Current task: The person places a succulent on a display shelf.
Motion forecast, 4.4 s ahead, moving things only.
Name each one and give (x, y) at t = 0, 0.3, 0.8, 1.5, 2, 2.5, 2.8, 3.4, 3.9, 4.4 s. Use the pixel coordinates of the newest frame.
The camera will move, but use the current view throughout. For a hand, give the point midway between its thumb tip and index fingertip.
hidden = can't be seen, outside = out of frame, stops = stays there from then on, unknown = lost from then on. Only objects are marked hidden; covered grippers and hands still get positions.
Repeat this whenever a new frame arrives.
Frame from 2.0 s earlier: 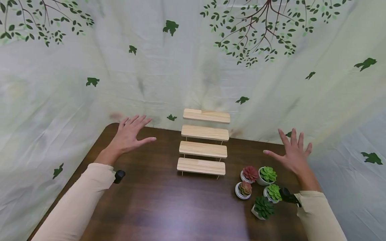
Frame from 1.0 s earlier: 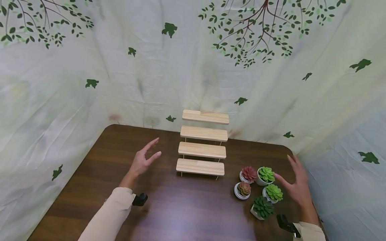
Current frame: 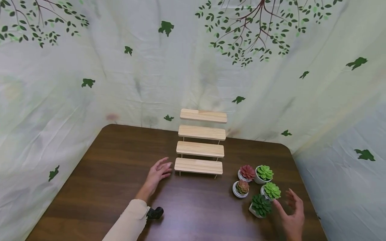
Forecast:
dark green succulent in square pot: (260, 207) (260, 207) (260, 207) (260, 207) (260, 206) (260, 204) (261, 200) (253, 183) (235, 170) (216, 162)
left hand: (163, 161) (166, 163) (170, 166) stops
right hand: (277, 193) (273, 200) (265, 206) (255, 205) (254, 205) (254, 205) (256, 202) (249, 186) (231, 173) (213, 164)

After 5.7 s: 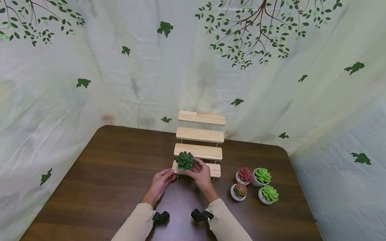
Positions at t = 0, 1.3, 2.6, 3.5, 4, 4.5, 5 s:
pink-green succulent in white pot: (239, 191) (239, 191) (239, 191) (239, 191) (239, 191) (237, 190) (229, 184)
right hand: (182, 164) (183, 165) (235, 181) (236, 191) (233, 191) (232, 190) (224, 184)

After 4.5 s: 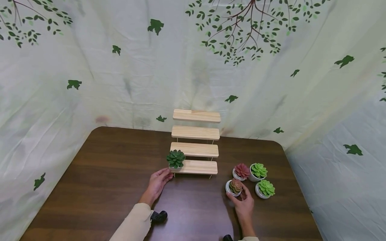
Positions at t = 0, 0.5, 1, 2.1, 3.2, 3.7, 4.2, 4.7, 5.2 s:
pink-green succulent in white pot: (234, 187) (226, 181) (218, 171) (196, 164) (191, 163) stops
right hand: (228, 187) (221, 181) (212, 171) (191, 165) (192, 165) (215, 166) (240, 167) (260, 173) (263, 181)

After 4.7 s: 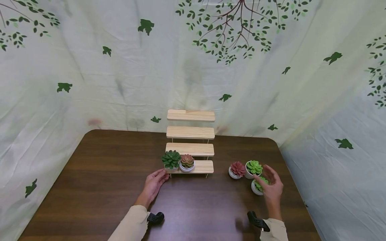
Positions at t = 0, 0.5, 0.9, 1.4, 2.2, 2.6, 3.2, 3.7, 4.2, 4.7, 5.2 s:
light green succulent in shallow white pot: (260, 185) (260, 185) (261, 186) (261, 186) (246, 188) (236, 181) (221, 170) (212, 165) (207, 164) (204, 164) (203, 163)
right hand: (255, 170) (259, 178) (256, 182) (253, 185) (238, 187) (228, 181) (214, 170) (206, 165) (201, 165) stops

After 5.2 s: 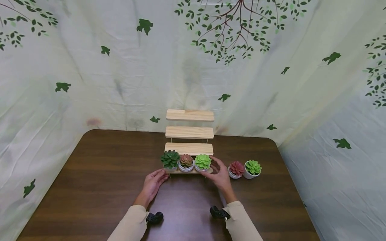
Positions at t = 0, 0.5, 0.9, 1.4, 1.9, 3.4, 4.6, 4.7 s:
light green succulent in tall white pot: (252, 169) (252, 169) (252, 169) (252, 169) (252, 169) (254, 168) (232, 149) (229, 148)
right hand: (201, 164) (221, 164) (238, 162) (253, 163) (251, 170) (249, 169) (228, 149) (224, 148)

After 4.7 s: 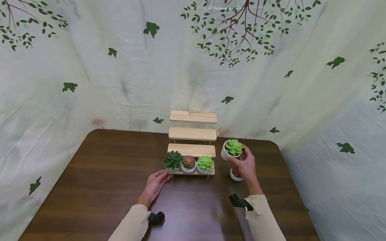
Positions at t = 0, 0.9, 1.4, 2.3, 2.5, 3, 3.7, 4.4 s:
light green succulent in tall white pot: (232, 150) (198, 143) (185, 142) (177, 142) stops
right hand: (227, 149) (192, 141) (180, 141) (172, 142) stops

